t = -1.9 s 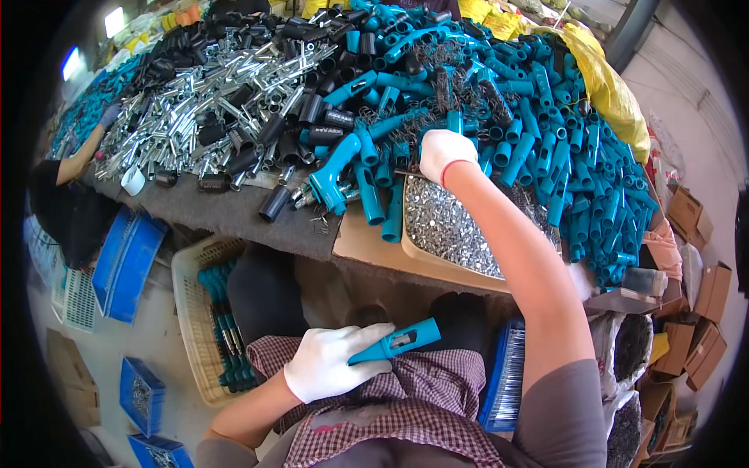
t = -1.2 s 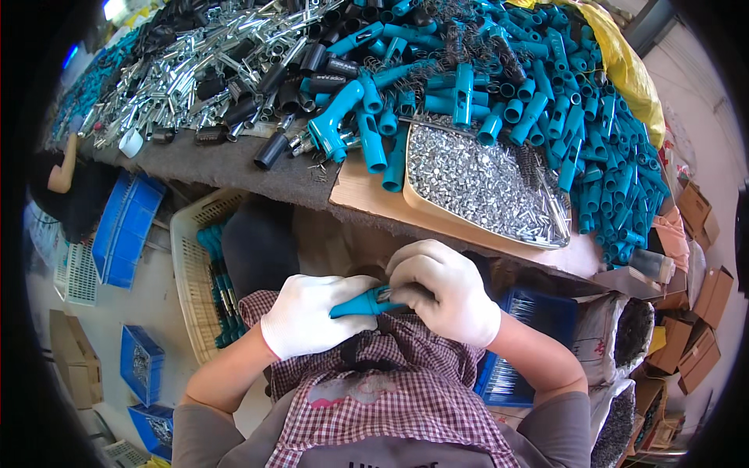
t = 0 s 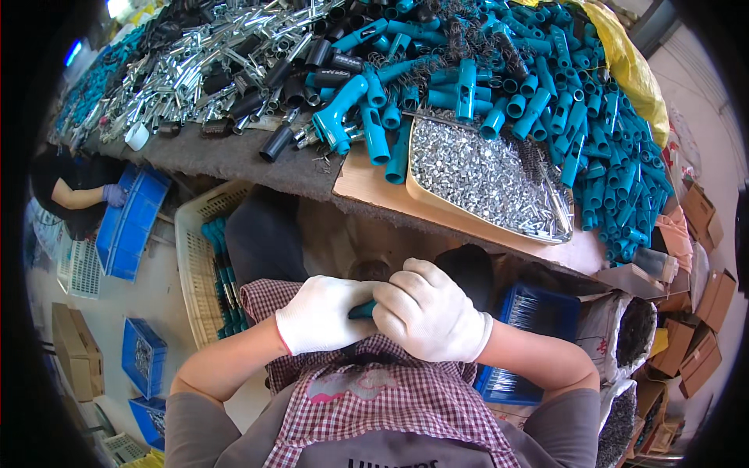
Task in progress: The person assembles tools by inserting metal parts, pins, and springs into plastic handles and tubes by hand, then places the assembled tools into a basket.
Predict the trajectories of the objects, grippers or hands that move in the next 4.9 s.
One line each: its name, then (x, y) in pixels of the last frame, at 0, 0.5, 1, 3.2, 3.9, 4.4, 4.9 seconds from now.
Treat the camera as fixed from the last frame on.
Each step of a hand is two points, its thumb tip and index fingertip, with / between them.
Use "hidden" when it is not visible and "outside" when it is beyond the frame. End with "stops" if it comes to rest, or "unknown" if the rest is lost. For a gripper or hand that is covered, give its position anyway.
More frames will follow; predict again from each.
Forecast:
teal slotted tube with metal barrel: (364, 310) (379, 312) (378, 319) (365, 299) (360, 234) (344, 232) (285, 214)
small metal catch piece: (387, 303) (392, 306) (394, 316) (385, 301) (357, 234) (341, 234) hidden
left hand: (382, 329)/(387, 293) (377, 328)/(372, 303) (374, 332)/(372, 308) (371, 318)/(373, 273) (358, 264)/(357, 238) (334, 268)/(331, 234) (268, 237)/(285, 212)
right hand: (390, 326)/(388, 309) (400, 296)/(404, 284) (392, 308)/(397, 292) (388, 304)/(379, 281) (403, 246)/(404, 234) (337, 249)/(342, 222) (326, 72)/(325, 71)

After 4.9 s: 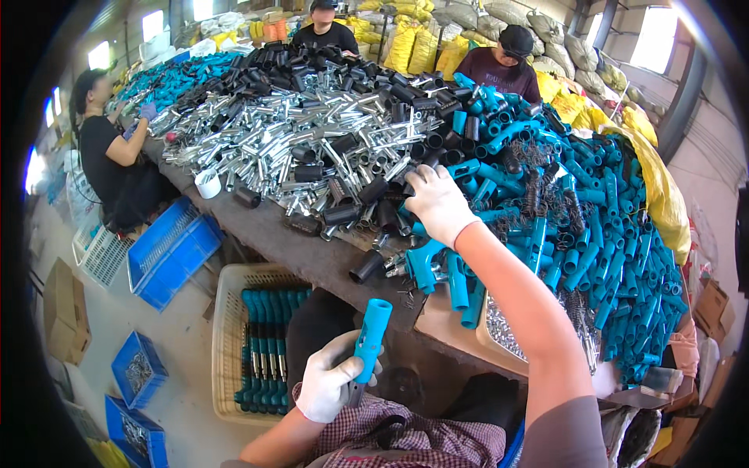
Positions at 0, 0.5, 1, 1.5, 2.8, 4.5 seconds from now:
teal slotted tube with metal barrel: (371, 338) (400, 364) (441, 400) (450, 400) (363, 371) (387, 421)
teal pistol-grip handle: (424, 260) (424, 260) (424, 260) (424, 260) (448, 280) (463, 428)
black plastic sleeve: (410, 179) (447, 327) (435, 404) (446, 402) (370, 368) (415, 426)
black coil spring: hidden hidden hidden (599, 330) (401, 348) hidden
left hand: (360, 360)/(364, 332) (388, 383)/(394, 362) (446, 426)/(425, 384) (455, 426)/(450, 383) (383, 397)/(366, 347) (402, 446)/(423, 409)
right hand: (419, 205)/(417, 202) (470, 333)/(468, 303) (513, 383)/(511, 363) (589, 333)/(592, 328) (465, 297)/(468, 265) (456, 442)/(438, 425)

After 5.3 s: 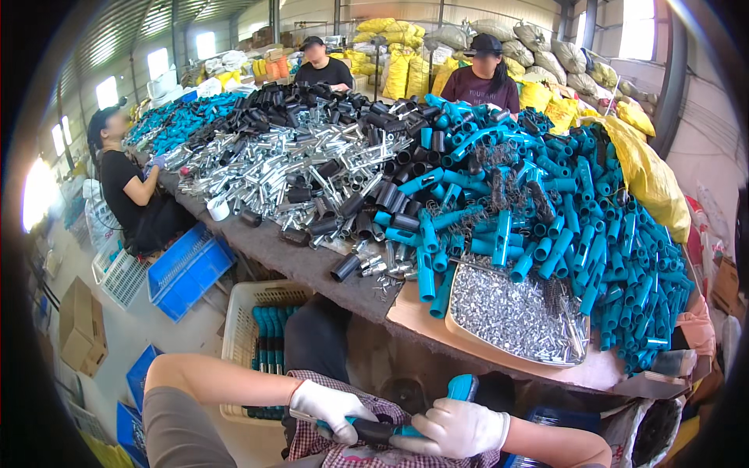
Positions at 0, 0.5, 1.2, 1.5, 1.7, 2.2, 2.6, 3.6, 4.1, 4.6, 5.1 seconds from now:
teal slotted tube with metal barrel: (337, 424) (348, 369) (354, 407) (346, 414) (351, 410) (364, 400) (376, 389) (409, 367) (413, 372) (406, 387) (403, 398)
teal pistol-grip handle: (445, 415) (445, 413) (422, 406) (423, 417) (401, 368) (402, 363) (453, 392) (430, 427) (472, 413) (473, 412) (464, 415)
black plastic sleeve: (373, 431) (396, 392) (376, 406) (368, 419) (354, 375) (348, 370) hidden hidden hidden hidden hidden
stepped metal nozzle: hidden hidden hidden hidden hidden hidden hidden (392, 265) (373, 313) (368, 345) (361, 367)
left hand: (350, 447)/(373, 442) (360, 386)/(392, 365) (356, 412)/(360, 398) (351, 409)/(357, 397) (355, 385)/(356, 371) (363, 381)/(361, 365) (372, 393)/(370, 378) (390, 277)/(399, 271) (369, 303)/(370, 303) (363, 333)/(364, 330) (358, 378)/(367, 360)
right hand: (427, 439)/(396, 437) (433, 416)/(408, 389) (440, 409)/(432, 389) (435, 401)/(422, 377) (408, 416)/(399, 383) (437, 394)/(432, 375) (387, 393)/(386, 366) (405, 379)/(401, 357) (405, 383)/(412, 350) (396, 396)/(399, 369) (387, 403)/(389, 386)

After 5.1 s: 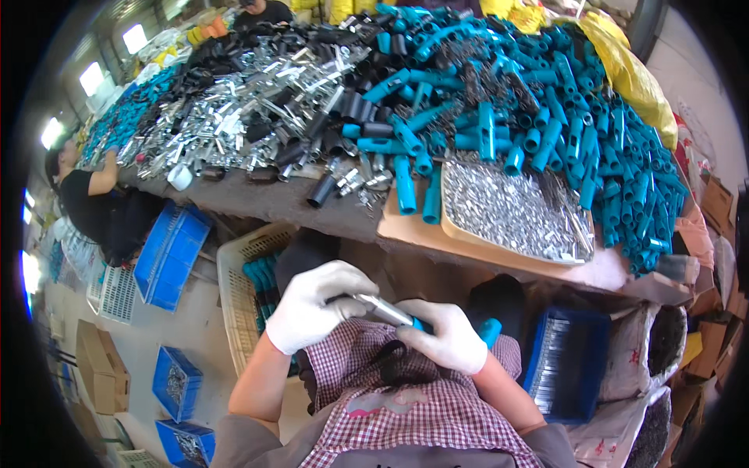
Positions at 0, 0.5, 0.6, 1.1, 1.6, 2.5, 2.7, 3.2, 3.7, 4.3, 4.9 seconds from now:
teal slotted tube with metal barrel: (417, 325) (420, 334) (420, 333) (427, 326) (430, 334) (431, 329) (432, 330) (416, 355) (444, 325) (429, 297) hidden
teal pistol-grip handle: (486, 335) (491, 330) (493, 330) (513, 322) (489, 322) (508, 324) (512, 325) (500, 349) (404, 327) (396, 331) (406, 339)
black plastic sleeve: hidden hidden hidden hidden hidden hidden hidden hidden (419, 332) (419, 307) hidden
stepped metal nozzle: (365, 301) (364, 319) (365, 317) (368, 307) (378, 330) (374, 317) (366, 311) (358, 338) (527, 276) hidden hidden
left hand: (365, 314)/(370, 292) (367, 333)/(370, 314) (369, 330)/(371, 311) (377, 307)/(374, 302) (378, 341)/(381, 323) (366, 324)/(373, 308) (359, 325)/(366, 304) (350, 353)/(356, 337) (376, 367)/(365, 303) (392, 335)/(405, 303) (411, 338)/(412, 315)
right hand: (402, 335)/(399, 315) (400, 347)/(397, 319) (400, 345)/(398, 318) (411, 332)/(412, 306) (418, 352)/(405, 332) (414, 342)/(410, 319) (414, 342)/(411, 318) (397, 366)/(397, 340) (458, 327)/(443, 304) (432, 283)/(426, 282) (400, 304)/(400, 300)

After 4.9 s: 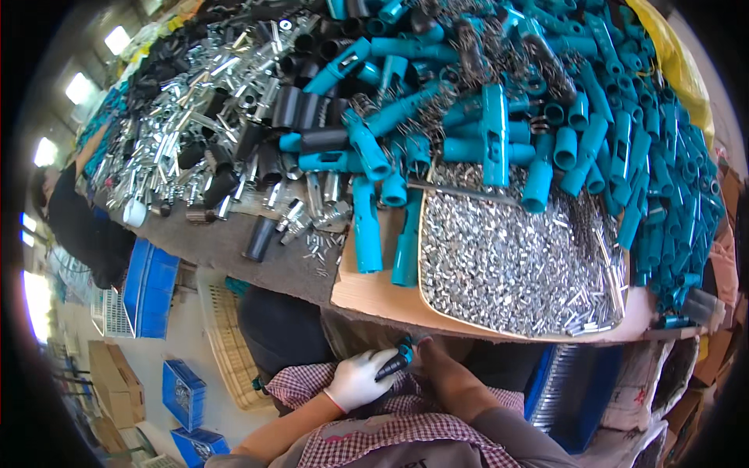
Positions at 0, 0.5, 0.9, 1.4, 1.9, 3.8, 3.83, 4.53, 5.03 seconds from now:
teal pistol-grip handle: (394, 362) (327, 374) (256, 379) (164, 373) (223, 327) hidden hidden hidden hidden
left hand: (394, 377)/(394, 352) (411, 350)/(403, 337) (411, 351)/(407, 335) (171, 389)/(166, 366) (215, 312)/(214, 310) (245, 405)/(254, 400) (242, 407)/(253, 401) (306, 206)/(301, 196) (358, 175)/(315, 159)
right hand: (390, 313)/(390, 307) (402, 310)/(405, 300) (405, 308)/(407, 302) (455, 327)/(453, 329) (462, 346)/(461, 341) (459, 427)/(458, 413) (457, 431)/(454, 417) (349, 381)/(345, 362) (304, 344)/(297, 340)

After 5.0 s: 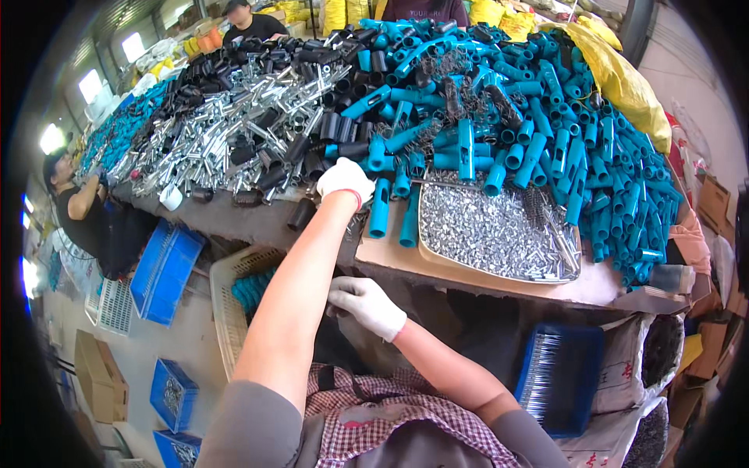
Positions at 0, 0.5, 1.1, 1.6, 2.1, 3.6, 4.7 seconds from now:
steel barrel tube: hidden hidden (352, 304) (384, 317) (354, 320) (361, 313) (408, 354)
long steel firing pin: hidden hidden (361, 276) (337, 285) hidden hidden hidden
stepped metal nozzle: hidden hidden hidden hidden hidden (412, 315) (437, 348)
left hand: (375, 183)/(342, 171) (358, 174)/(344, 175) (352, 310)/(350, 274) (348, 299)/(346, 275) (365, 339)/(357, 305) (348, 327)/(352, 290) (402, 375)/(420, 346)
right hand: (329, 296)/(321, 297) (354, 309)/(340, 310) (367, 285)/(351, 286) (374, 332)/(371, 309) (389, 308)/(385, 309) (423, 325)/(422, 302) (435, 356)/(432, 345)

